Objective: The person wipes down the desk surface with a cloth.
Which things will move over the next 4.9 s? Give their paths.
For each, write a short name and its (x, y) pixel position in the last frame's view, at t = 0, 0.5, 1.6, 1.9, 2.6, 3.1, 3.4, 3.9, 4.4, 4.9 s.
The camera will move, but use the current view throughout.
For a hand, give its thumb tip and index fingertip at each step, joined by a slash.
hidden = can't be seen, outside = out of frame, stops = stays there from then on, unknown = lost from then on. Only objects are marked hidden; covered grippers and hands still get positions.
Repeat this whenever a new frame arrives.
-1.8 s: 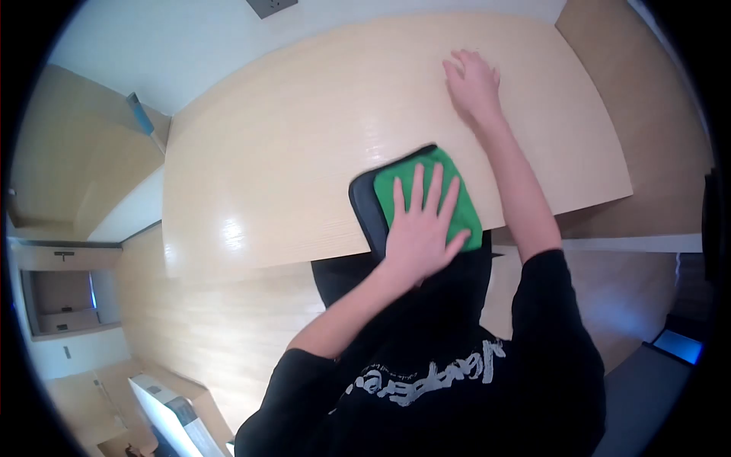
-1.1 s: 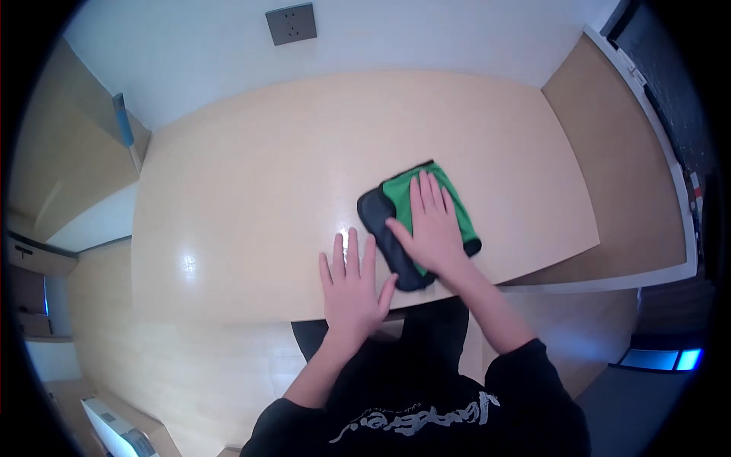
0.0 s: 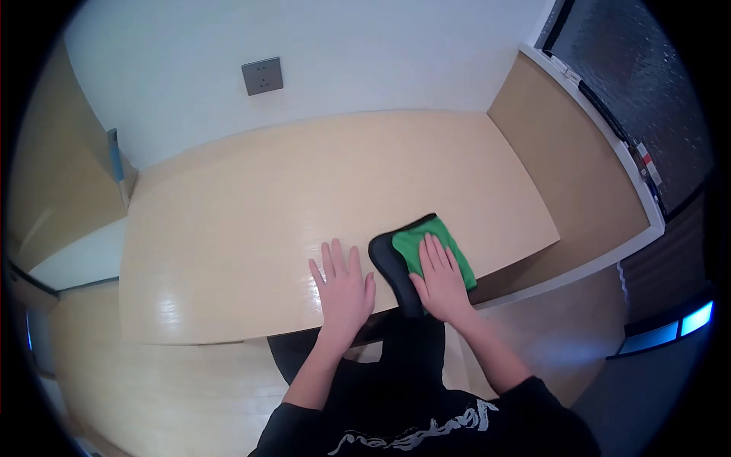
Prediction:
green and gray cleaning cloth: (420, 264) (416, 226) (420, 218) (461, 270) (453, 215) (422, 137) (420, 126) (461, 223) (478, 245) (446, 129)
right hand: (411, 277)/(424, 242) (398, 223)/(418, 191) (406, 223)/(414, 190) (460, 296)/(452, 265) (419, 212)/(440, 187) (399, 116)/(421, 109) (395, 107)/(422, 102) (436, 216)/(462, 189) (454, 235)/(479, 206) (422, 113)/(457, 108)

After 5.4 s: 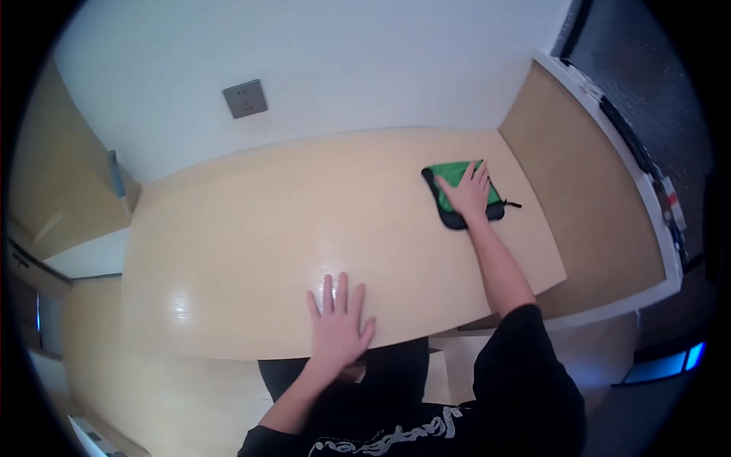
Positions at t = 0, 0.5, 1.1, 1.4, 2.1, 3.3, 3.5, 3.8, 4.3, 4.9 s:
green and gray cleaning cloth: (463, 193) (493, 292) (493, 161) (490, 146) (532, 263) (441, 144) (440, 155) (436, 263) (409, 298) (379, 149)
left hand: (372, 321)/(361, 287) (434, 334)/(427, 294) (429, 336)/(426, 293) (430, 339)/(429, 297) (431, 333)/(426, 292) (364, 327)/(342, 288) (363, 327)/(343, 289) unknown
right hand: (438, 178)/(477, 162) (472, 295)/(512, 267) (471, 145)/(501, 138) (469, 131)/(498, 124) (516, 250)/(543, 233) (418, 129)/(452, 123) (416, 142)/(445, 131) (410, 258)/(436, 224) (377, 295)/(411, 252) (355, 131)/(395, 125)

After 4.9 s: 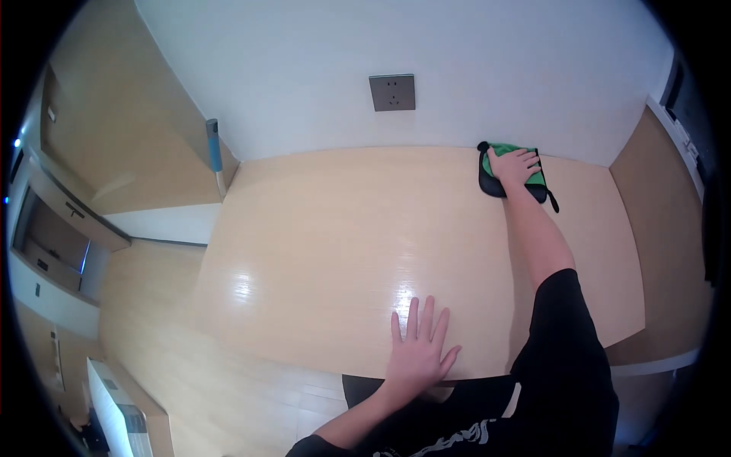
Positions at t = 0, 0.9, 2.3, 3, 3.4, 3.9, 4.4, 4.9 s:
green and gray cleaning cloth: (512, 171) (510, 354) (455, 349) (439, 273) (431, 170) (421, 252) (406, 350) (386, 241)
left hand: (456, 347)/(443, 309) (447, 347)/(438, 314) (414, 344)/(412, 319) (389, 324)/(373, 297) (392, 324)/(381, 298) (384, 323)/(371, 295) (405, 370)/(384, 337) (416, 228)/(377, 207)
right hand: (491, 149)/(528, 149) (475, 371)/(495, 335) (415, 360)/(431, 321) (410, 274)/(423, 235) (408, 160)/(431, 141) (391, 254)/(414, 221) (434, 343)/(438, 316) (489, 228)/(497, 211)

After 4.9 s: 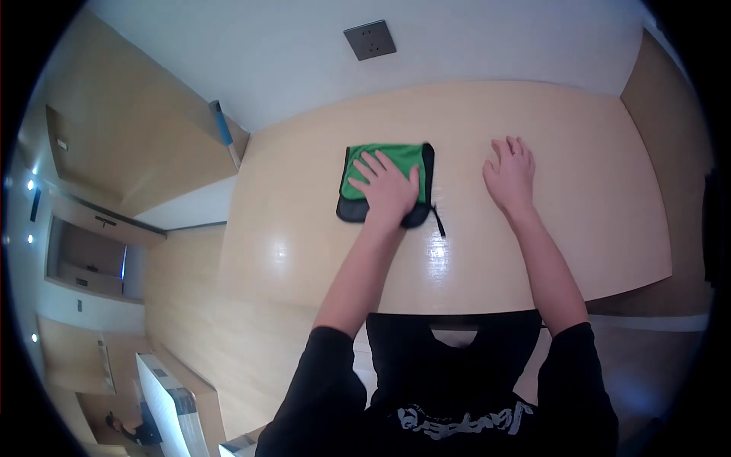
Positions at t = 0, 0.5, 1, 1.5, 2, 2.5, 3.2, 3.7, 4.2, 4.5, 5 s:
green and gray cleaning cloth: (386, 184) (383, 116) (362, 283) (369, 213) (368, 125) (330, 299) (330, 156) (334, 153) (300, 294) (300, 218) (298, 139)
left hand: (414, 168)/(373, 152) (403, 105)/(370, 96) (392, 305)/(372, 266) (402, 191)/(362, 168) (390, 102)/(355, 100) (362, 291)/(327, 260) (352, 128)/(318, 124) (355, 131)/(328, 120) (327, 289)/(290, 267) (320, 191)/(288, 181) (310, 113)/(282, 118)
right hand: (491, 161)/(498, 143) (495, 164)/(504, 143) (491, 162)/(498, 143) (500, 169)/(507, 148) (499, 169)/(507, 147) (495, 168)/(503, 148) (502, 170)/(509, 148) stops

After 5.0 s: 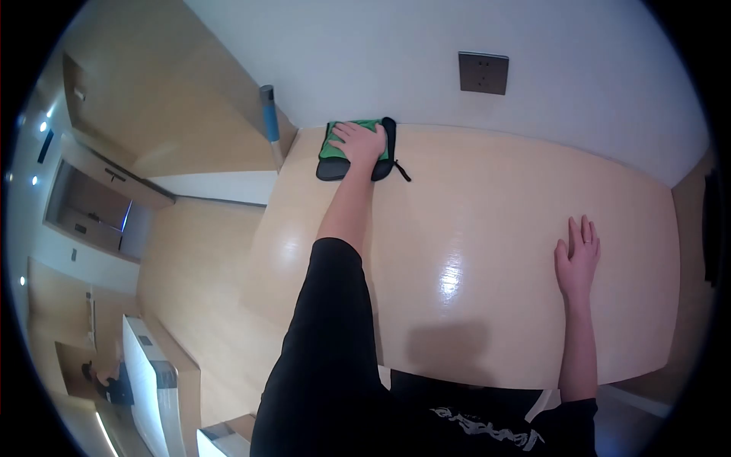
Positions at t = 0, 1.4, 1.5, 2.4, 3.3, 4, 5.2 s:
green and gray cleaning cloth: (356, 150) (332, 162) (335, 151) (273, 300) (316, 147) (339, 305) (411, 197)
left hand: (376, 124)/(342, 121) (354, 137)/(324, 129) (355, 127)/(323, 123) (288, 299)/(255, 283) (331, 124)/(303, 125) (375, 313)/(355, 273) (446, 189)/(426, 157)

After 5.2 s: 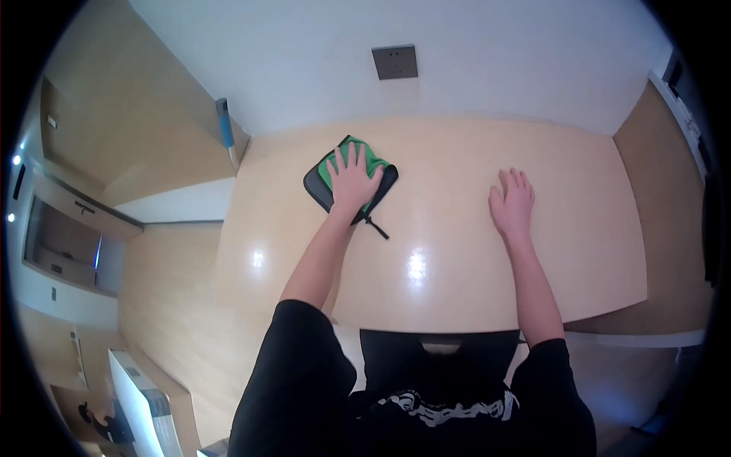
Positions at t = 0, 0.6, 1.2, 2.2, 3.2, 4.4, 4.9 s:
green and gray cleaning cloth: (351, 181) (375, 287) (373, 157) (407, 296) (435, 142) (488, 307) (506, 267)
left hand: (380, 169)/(360, 144) (411, 292)/(399, 252) (403, 139)/(377, 121) (441, 320)/(442, 281) (463, 134)/(441, 115) (484, 349)/(479, 321) (437, 297)/(431, 272)
right hand: (496, 191)/(504, 174) outside (612, 399)/(604, 395) (542, 181)/(538, 184) (538, 179)/(542, 192) (524, 313)/(523, 294) (478, 258)/(516, 237)

